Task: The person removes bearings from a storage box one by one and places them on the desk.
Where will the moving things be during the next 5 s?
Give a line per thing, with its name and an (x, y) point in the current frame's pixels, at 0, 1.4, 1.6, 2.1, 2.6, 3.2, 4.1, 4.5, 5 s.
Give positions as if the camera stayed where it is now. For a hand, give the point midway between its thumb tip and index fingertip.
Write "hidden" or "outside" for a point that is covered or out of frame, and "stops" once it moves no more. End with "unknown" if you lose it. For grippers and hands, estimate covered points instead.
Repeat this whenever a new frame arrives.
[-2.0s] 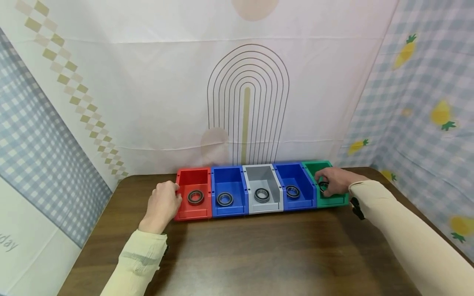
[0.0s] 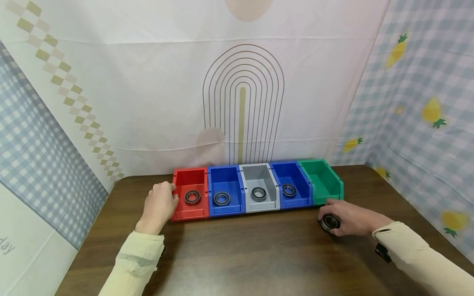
right hand: (324, 226) (313, 202) (307, 191) (290, 173) (282, 177) (281, 185) (282, 187) stops

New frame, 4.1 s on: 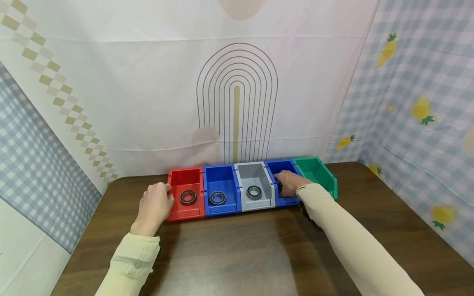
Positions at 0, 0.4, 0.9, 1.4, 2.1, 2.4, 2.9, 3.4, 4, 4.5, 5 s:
black and silver ring bearing: (280, 187) (281, 187) (283, 186) (286, 187) (291, 195) (292, 202) (296, 214) (294, 221) stops
right hand: (277, 185) (277, 187) (279, 187) (284, 191) (289, 201) (289, 208) (293, 220) (291, 226) (288, 225) (276, 198) (264, 185)

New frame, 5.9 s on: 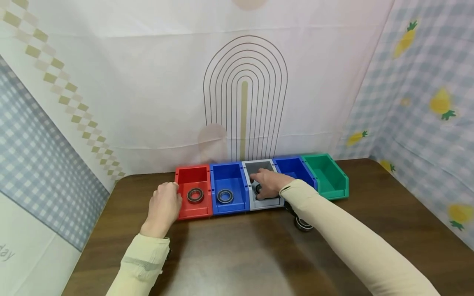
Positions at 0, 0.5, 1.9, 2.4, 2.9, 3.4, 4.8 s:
black and silver ring bearing: (259, 189) (256, 188) (262, 185) (268, 183) (275, 188) (278, 204) (274, 224)
right hand: (255, 187) (258, 191) (261, 189) (266, 189) (271, 194) (272, 209) (270, 229)

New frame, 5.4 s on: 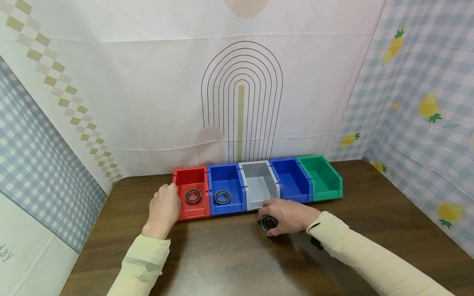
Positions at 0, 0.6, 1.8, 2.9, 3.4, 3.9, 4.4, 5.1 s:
black and silver ring bearing: (222, 197) (222, 197) (222, 197) (216, 193) (217, 193) (219, 191) (221, 188) (225, 210)
right hand: (264, 227) (251, 206) (221, 184) (217, 196) (217, 195) (218, 195) (219, 193) (221, 215)

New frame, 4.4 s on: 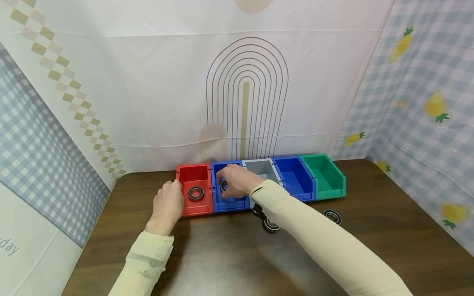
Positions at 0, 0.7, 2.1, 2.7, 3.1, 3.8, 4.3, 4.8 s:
black and silver ring bearing: (224, 186) (229, 207) (233, 227) stops
left hand: (182, 191) (182, 191) (183, 191) (182, 190) (184, 193) (204, 184) (208, 188) (205, 193)
right hand: (222, 191) (225, 212) (228, 230) (279, 181) (312, 171) (343, 175) (343, 176) (342, 171)

